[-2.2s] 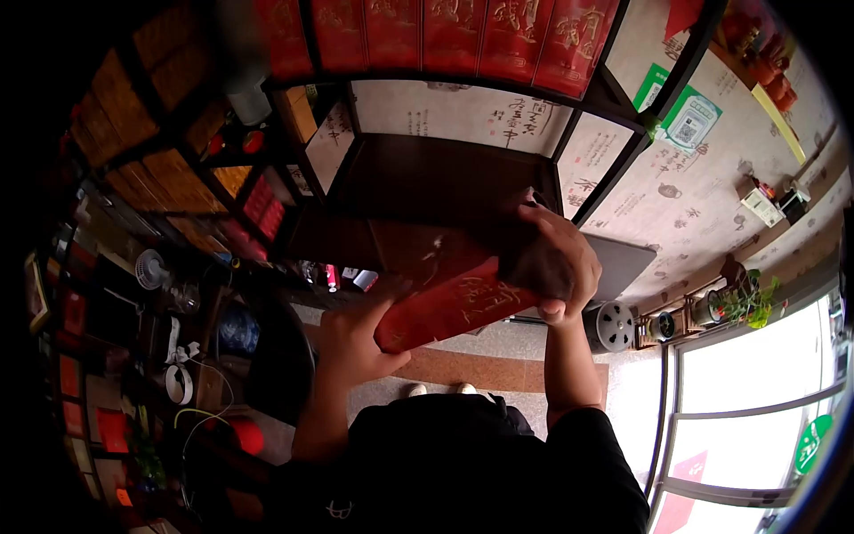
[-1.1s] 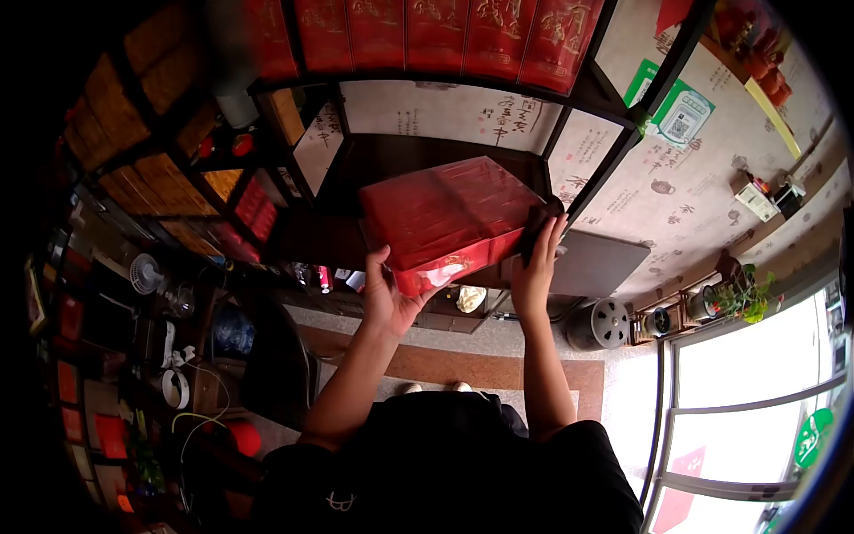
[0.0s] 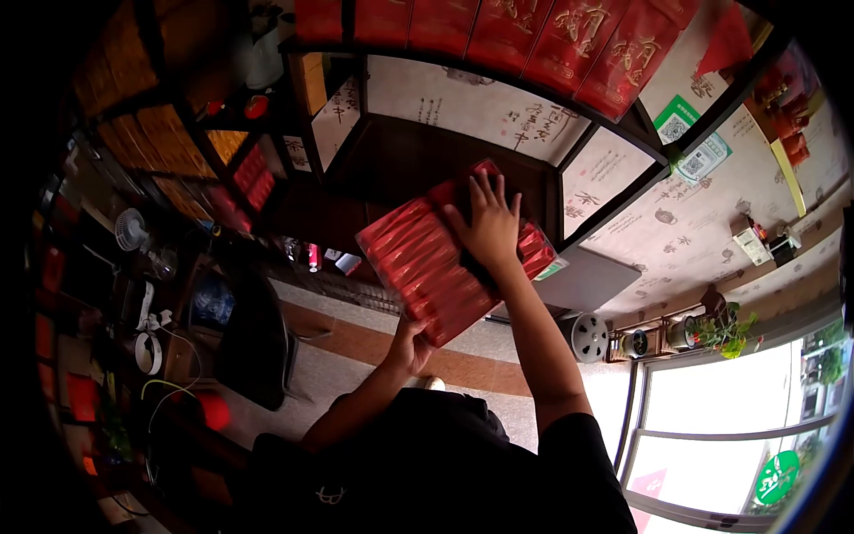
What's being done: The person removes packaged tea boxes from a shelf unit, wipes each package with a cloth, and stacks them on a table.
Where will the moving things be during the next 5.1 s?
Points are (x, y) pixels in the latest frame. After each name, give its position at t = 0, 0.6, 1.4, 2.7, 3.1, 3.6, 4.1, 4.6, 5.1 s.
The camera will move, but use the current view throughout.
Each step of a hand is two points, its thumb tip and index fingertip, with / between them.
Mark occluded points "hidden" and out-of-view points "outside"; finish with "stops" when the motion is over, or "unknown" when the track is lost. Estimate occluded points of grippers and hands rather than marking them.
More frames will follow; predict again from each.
clear pack of red tea boxes: (451, 254) (439, 254) (447, 245) (473, 264) (468, 300) (485, 292) (442, 295) (397, 250) (346, 253)
dark brown cloth: (474, 220) (487, 212) (457, 241) (571, 272) (533, 305) (442, 298) (519, 234) (384, 289) (389, 215)
left hand: (422, 320)/(426, 296) (411, 316)/(417, 289) (375, 296)/(417, 283) (400, 342)/(410, 307) (400, 378)/(392, 317) (412, 375)/(401, 336) (389, 373)/(371, 335) (357, 336)/(338, 292) (330, 343)/(320, 300)
right hand: (450, 207)/(476, 178) (465, 188)/(470, 165) (416, 254)/(425, 217) (574, 297)/(578, 260) (566, 254)/(559, 241) (449, 339)/(444, 300) (539, 232)/(526, 215) (360, 355)/(337, 326) (330, 234)/(333, 190)

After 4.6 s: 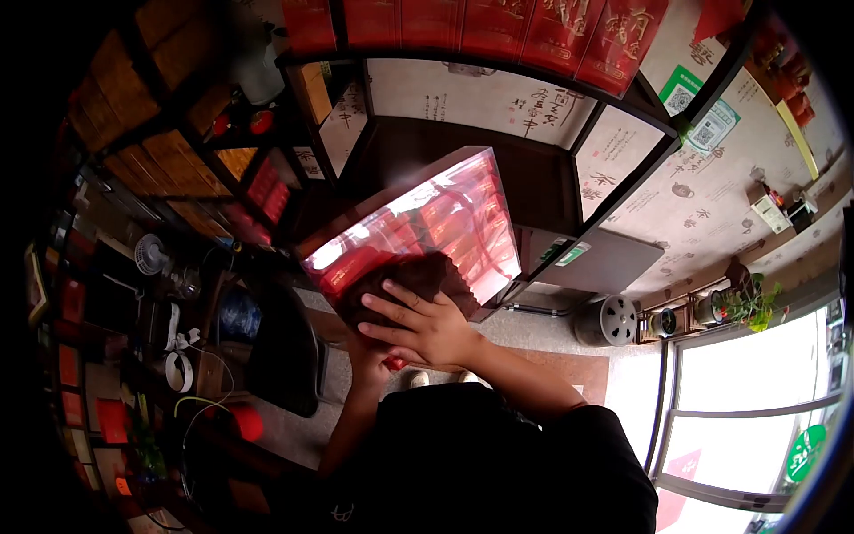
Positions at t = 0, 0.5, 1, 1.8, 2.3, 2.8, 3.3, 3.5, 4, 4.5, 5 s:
clear pack of red tea boxes: (416, 247) (366, 254) (344, 264) (365, 326) outside outside outside outside outside hidden hidden
dark brown cloth: (407, 287) (405, 213) (410, 215) (461, 246) (441, 481) (406, 515) (413, 522) (421, 529) (411, 448) (617, 179) (661, 90)
left hand: (384, 335)/(363, 294) (358, 346)/(345, 304) (345, 358)/(338, 308) (393, 420)/(366, 386) (425, 509)/(390, 510) outside outside outside (403, 477)/(375, 472) (586, 193)/(577, 160) (603, 84)/(612, 23)
right hand: (389, 355)/(364, 327) (348, 238)/(347, 194) (379, 266)/(383, 201) (456, 222)/(418, 239) (407, 460)/(387, 475) (386, 529)/(369, 511) outside/(383, 523) outside/(392, 531) (408, 441)/(378, 438) (625, 189)/(626, 158) (676, 76)/(669, 41)

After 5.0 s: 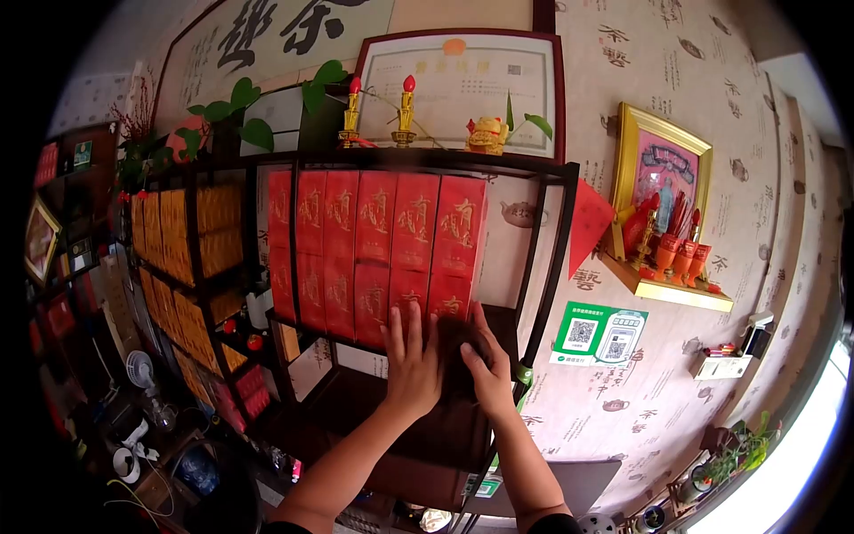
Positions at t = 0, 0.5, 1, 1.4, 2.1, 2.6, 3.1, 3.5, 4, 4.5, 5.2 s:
clear pack of red tea boxes: (456, 254) (467, 270) (358, 315) (293, 455) (380, 458) (389, 446) (395, 447) (393, 449) (396, 445) (391, 456) (383, 453)
dark brown cloth: (456, 358) (459, 398) (381, 478) (384, 455) (388, 458) (357, 438) (363, 434) (363, 426) (348, 433) (354, 429) (375, 424)
left hand: (436, 358)/(432, 316) (437, 357)/(423, 318) (314, 417)/(286, 357) (270, 514)/(263, 481) (360, 488)/(361, 476) (372, 474)/(375, 475) (344, 449)/(321, 431) (350, 449)/(318, 432) (358, 453)/(349, 447) (369, 477)/(353, 469) (364, 477)/(350, 468)
right hand: (467, 344)/(468, 316) (476, 377)/(469, 359) (394, 462)/(374, 429) (386, 433)/(397, 421) (369, 476)/(366, 449) (350, 450)/(347, 440) (379, 449)/(381, 437) (375, 408)/(369, 398) (340, 439)/(336, 417) (341, 445)/(335, 421) (360, 436)/(359, 412)

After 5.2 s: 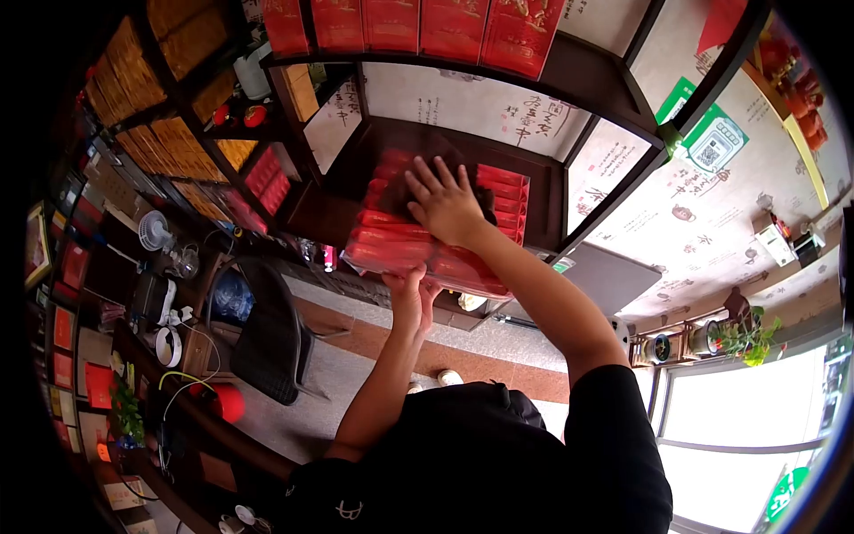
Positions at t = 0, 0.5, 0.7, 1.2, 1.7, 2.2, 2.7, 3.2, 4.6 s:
clear pack of red tea boxes: (438, 224) (441, 218) (445, 217) (424, 244) (380, 267) (421, 320) (447, 302) (447, 285) (427, 237)
dark brown cloth: (434, 187) (522, 227) (513, 258) (504, 270) (479, 267) (451, 247) (420, 245) (416, 215) (408, 311)
left hand: (422, 266)/(401, 254) (414, 262)/(420, 254) (448, 255)/(435, 249) (423, 315)/(415, 284) (380, 363)/(367, 311) (400, 388)/(375, 325) (424, 365)/(396, 304) (427, 344)/(399, 293) (352, 291)/(398, 271)
right hand: (413, 207)/(411, 171) (514, 238)/(523, 214) (518, 269)/(516, 247) (495, 284)/(520, 257) (480, 273)/(479, 236) (451, 251)/(457, 227) (403, 308)/(398, 289) (396, 270)/(381, 241) (443, 358)/(435, 355)

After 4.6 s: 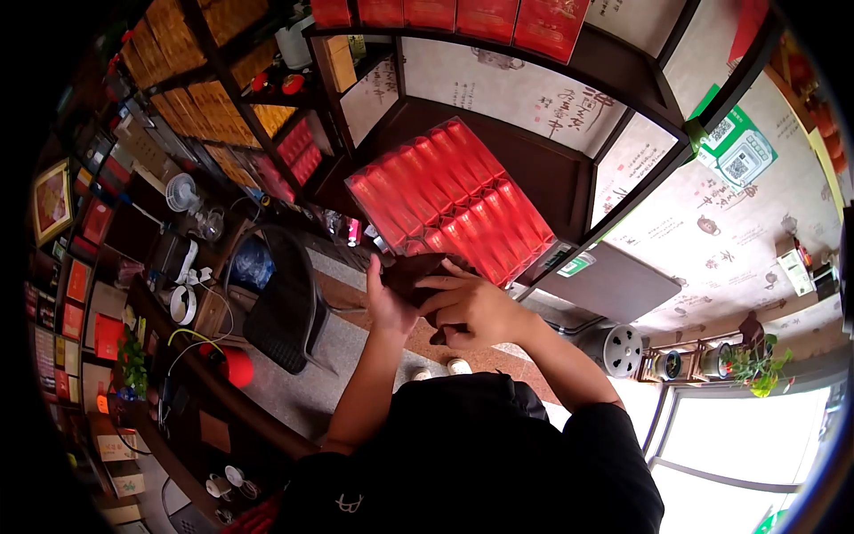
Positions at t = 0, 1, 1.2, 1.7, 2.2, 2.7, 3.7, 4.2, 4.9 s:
clear pack of red tea boxes: (451, 211) (430, 240) (424, 229) (437, 226) (481, 235) (478, 231) (472, 235) (475, 229) (470, 234)
dark brown cloth: (424, 280) (529, 254) (540, 255) (490, 235) (463, 221) (427, 239) (540, 216) (435, 247) (490, 245)
left hand: (372, 255)/(419, 242) (392, 310)/(383, 263) (387, 296)/(371, 257) (352, 255)/(380, 225) (417, 267)/(437, 244) (378, 250)/(419, 226) (409, 259)/(429, 241) (373, 267)/(411, 231) (407, 260)/(423, 241)
right hand: (453, 332)/(446, 327) (539, 238)/(511, 212) (516, 274)/(524, 213) (498, 281)/(483, 271) (446, 275)/(455, 220) (400, 277)/(393, 236) (521, 225)/(539, 195) (395, 274)/(379, 234) (517, 273)/(500, 264)

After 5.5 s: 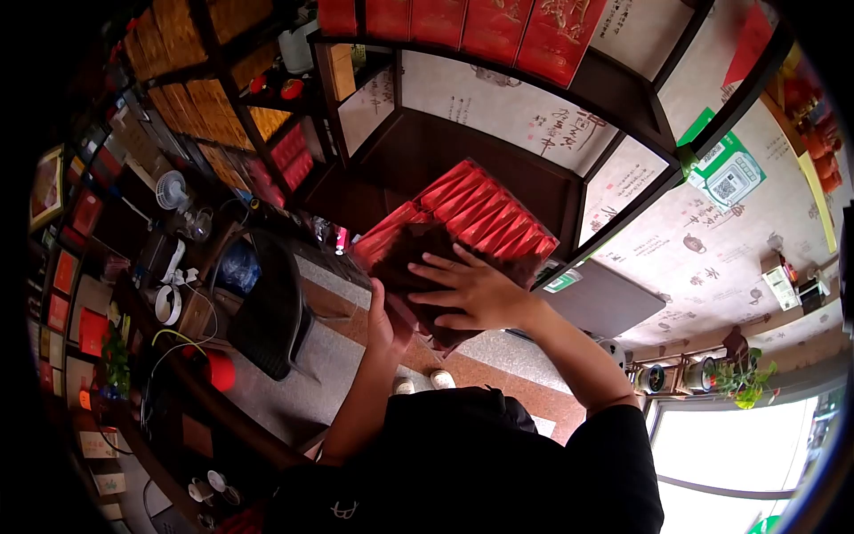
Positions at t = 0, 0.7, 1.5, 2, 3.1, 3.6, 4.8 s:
clear pack of red tea boxes: (456, 251) (436, 271) (300, 301) (293, 366) (266, 512) outside outside
dark brown cloth: (427, 278) (371, 280) (348, 300) (309, 300) (332, 479) (302, 448) (312, 533)
left hand: (372, 280)/(400, 261) (394, 356)/(365, 305) (314, 387)/(282, 354) (335, 430)/(297, 408) outside/(304, 530) outside outside
right hand: (442, 322)/(415, 299) (340, 325)/(326, 290) (340, 353)/(327, 321) (296, 295)/(288, 259) (345, 500)/(320, 469) (282, 449)/(281, 435) (289, 523)/(290, 528)

